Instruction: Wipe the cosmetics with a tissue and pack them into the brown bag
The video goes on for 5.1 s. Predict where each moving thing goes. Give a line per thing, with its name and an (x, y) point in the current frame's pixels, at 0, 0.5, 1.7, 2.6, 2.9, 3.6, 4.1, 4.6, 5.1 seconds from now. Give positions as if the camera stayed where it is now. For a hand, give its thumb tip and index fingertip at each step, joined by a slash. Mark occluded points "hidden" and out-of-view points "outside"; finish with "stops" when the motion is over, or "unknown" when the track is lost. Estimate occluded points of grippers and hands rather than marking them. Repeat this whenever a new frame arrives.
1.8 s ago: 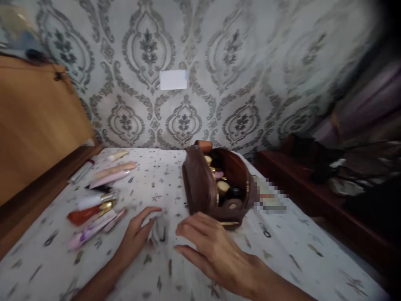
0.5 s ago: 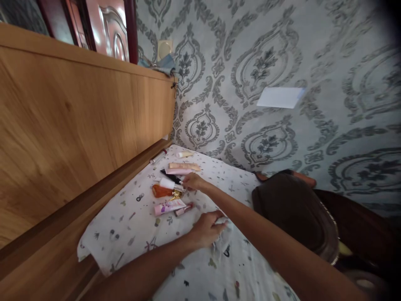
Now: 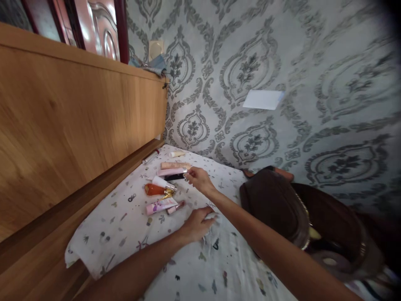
white tissue: (211, 217) (200, 198) (226, 233) (227, 232) (220, 220) (221, 236) (215, 231) (241, 251) (228, 245)
black tube with metallic cap: (175, 176) (211, 197) hidden (250, 223) (230, 223) (219, 222) (213, 211) (218, 247) (232, 245)
left hand: (217, 218)/(223, 217) (205, 204)/(206, 189) (222, 232)/(229, 220) (229, 236)/(232, 224) (226, 224)/(224, 201) (225, 211)/(232, 221) (228, 216)/(225, 214) (243, 234)/(239, 251) (247, 260)/(242, 247)
right hand: (185, 175)/(186, 176) (222, 199)/(221, 201) (253, 227)/(244, 238) (246, 227)/(242, 225) (235, 232)/(236, 238) (232, 235)/(225, 227) (231, 238)/(226, 223) (253, 230)/(235, 226) (260, 230)/(259, 238)

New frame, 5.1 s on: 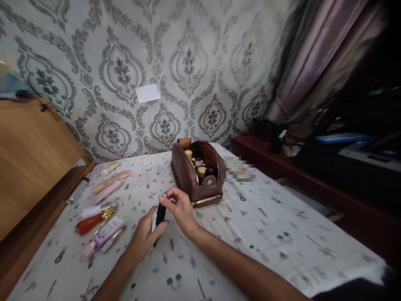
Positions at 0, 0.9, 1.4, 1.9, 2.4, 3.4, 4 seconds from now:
white tissue: (154, 221) (163, 230) (165, 232) stops
black tube with metallic cap: (160, 217) (206, 149) (202, 151) (202, 151) (204, 150) hidden hidden
left hand: (167, 221)/(166, 213) (169, 228)/(171, 220) (170, 229)/(173, 223) (169, 235)/(174, 226) (171, 235)/(174, 228) (168, 242)/(168, 232) (168, 242)/(169, 229)
right hand: (159, 196)/(167, 200) (201, 142)/(204, 142) (199, 150)/(201, 148) stops

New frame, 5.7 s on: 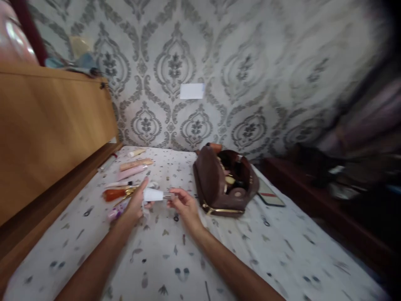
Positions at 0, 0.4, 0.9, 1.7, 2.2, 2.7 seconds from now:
white tissue: (145, 207) (159, 194) (159, 207) (165, 204) hidden hidden
white tube with silver cap: (156, 195) (165, 198) (165, 200) (168, 222) (174, 203) (173, 204)
left hand: (151, 176)/(153, 190) (166, 192)/(162, 179) (161, 185)/(159, 199) (166, 186)/(164, 200) unknown
right hand: (170, 195)/(170, 192) (182, 192)/(178, 201) (173, 207)/(169, 195) (163, 214)/(165, 218) (176, 199)/(177, 202) (173, 202)/(176, 204)

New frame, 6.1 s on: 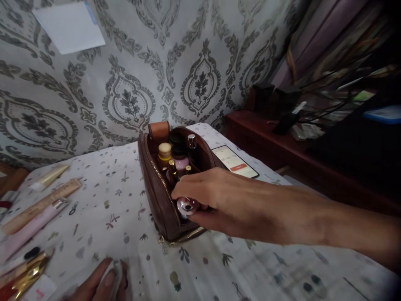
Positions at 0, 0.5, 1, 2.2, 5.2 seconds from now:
white tissue: hidden hidden (108, 299) outside outside
white tube with silver cap: (187, 206) (188, 214) (184, 216) (179, 209) hidden
right hand: (195, 212)/(192, 219) (192, 219)/(188, 217) (187, 215)/(179, 212) (177, 213)/(175, 211) unknown

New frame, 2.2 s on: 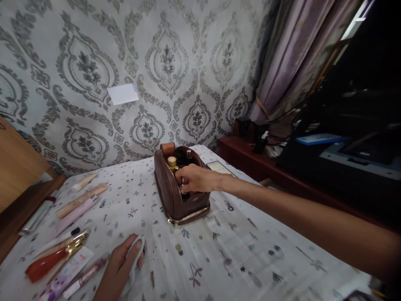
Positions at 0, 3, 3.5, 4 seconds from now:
white tissue: (137, 253) (137, 251) (131, 248) hidden
left hand: (141, 241)/(139, 262) (141, 242)/(139, 261) (136, 245)/(131, 264) (134, 248)/(139, 252)

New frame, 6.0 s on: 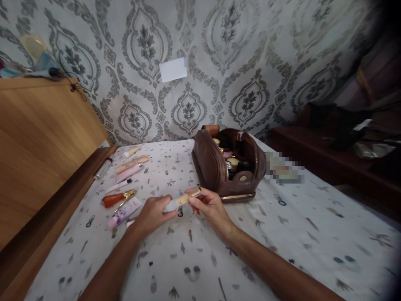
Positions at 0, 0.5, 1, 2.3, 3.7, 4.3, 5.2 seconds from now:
white tissue: (170, 207) (174, 208) (167, 204) (161, 215) (170, 206) (173, 209) (174, 211)
cream tube with metallic cap: (185, 198) (188, 197) (187, 210) (178, 212) (244, 145) (239, 145) hidden
left hand: (176, 209)/(167, 212) (183, 213)/(175, 217) (168, 201)/(168, 187) (171, 194)/(172, 197) (178, 201)/(179, 209) (179, 203)/(180, 213) (181, 205)/(181, 214)
right hand: (188, 197)/(185, 194) (184, 204)/(180, 203) (183, 206)/(185, 216) (176, 220)/(172, 213) (241, 144)/(244, 140) (236, 149)/(236, 143) (214, 153)/(205, 150)

